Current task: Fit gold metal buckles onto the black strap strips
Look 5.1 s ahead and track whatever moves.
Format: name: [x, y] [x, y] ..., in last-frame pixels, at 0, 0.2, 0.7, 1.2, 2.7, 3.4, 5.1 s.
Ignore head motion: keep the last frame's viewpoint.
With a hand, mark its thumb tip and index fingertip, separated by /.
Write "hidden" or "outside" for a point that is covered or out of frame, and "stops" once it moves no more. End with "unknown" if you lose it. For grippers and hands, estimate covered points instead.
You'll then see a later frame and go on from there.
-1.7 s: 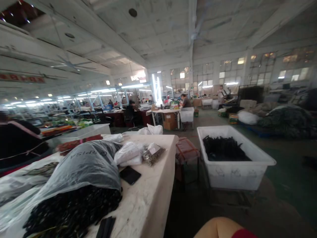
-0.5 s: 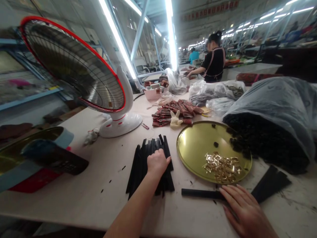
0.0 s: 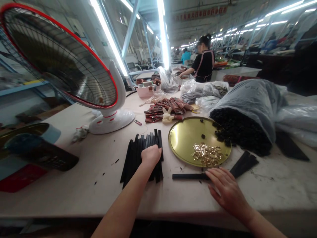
black strap strip: [155, 142] [154, 145] [221, 206] [217, 208] [211, 188] [219, 190] hidden
small black keeper loop: hidden hidden hidden hidden [230, 145] [232, 182] hidden
left hand: [161, 149]/[157, 152] [162, 149]/[160, 155] [214, 198]/[213, 196] [218, 193]/[221, 185] [220, 181]/[220, 181] [222, 190]/[223, 196] unknown
right hand: [212, 187]/[206, 175] [210, 197]/[205, 182] [226, 195]/[224, 203] [222, 154]/[220, 152] [232, 149]/[234, 150] [237, 184]/[231, 176] [237, 174]/[233, 181]

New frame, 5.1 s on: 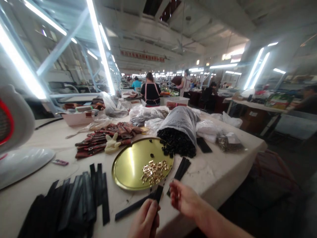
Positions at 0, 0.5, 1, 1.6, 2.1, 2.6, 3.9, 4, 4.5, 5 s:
black strap strip: hidden [161, 201] [154, 202] [157, 209] [162, 211] [163, 209] [165, 218] [165, 214] [166, 212] [168, 212]
gold metal buckle: [173, 192] [172, 187] [162, 189] [167, 201] [168, 194] [168, 198] [168, 214] stops
right hand: [173, 181]/[171, 189] [172, 183]/[168, 177] [166, 189]/[163, 185] [170, 201]/[169, 195] [172, 199]/[171, 191] [170, 198]/[170, 195] [169, 205]/[171, 212] [167, 207]/[169, 211] [169, 204]/[170, 209] [170, 208]/[171, 213]

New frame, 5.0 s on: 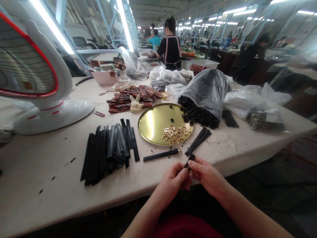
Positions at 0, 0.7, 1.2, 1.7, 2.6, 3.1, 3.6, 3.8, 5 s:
black strap strip: [187, 167] [185, 158] [181, 154] [177, 153] [175, 158] [176, 157] [179, 160] [181, 160] [182, 173]
gold metal buckle: [188, 167] [181, 160] [181, 154] [181, 148] [179, 150] [179, 150] hidden hidden [189, 162]
left hand: [189, 169]/[188, 175] [185, 161]/[180, 168] [181, 155]/[181, 158] [178, 152]/[178, 157] [179, 159]/[180, 161] [179, 158]/[181, 159] [183, 160]/[184, 163] [181, 162]/[181, 153] [185, 173]/[183, 173]
right hand: [189, 164]/[189, 168] [187, 159]/[189, 165] [190, 143]/[189, 148] unknown

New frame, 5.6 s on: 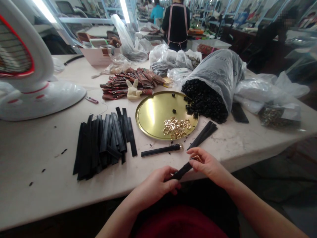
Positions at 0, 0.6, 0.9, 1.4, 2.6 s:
black strap strip: [181, 173] [185, 184] [186, 189] [187, 196] [192, 208]
gold metal buckle: [196, 158] [200, 177] [201, 181] [202, 186] [212, 200]
left hand: [180, 184]/[182, 177] [187, 189]/[187, 188] [186, 192]/[186, 193] [190, 205]/[193, 199] [198, 216]/[194, 204]
right hand: [189, 163]/[189, 155] [191, 182]/[190, 182] [194, 187]/[192, 186] [195, 192]/[195, 191] [201, 205]/[202, 200]

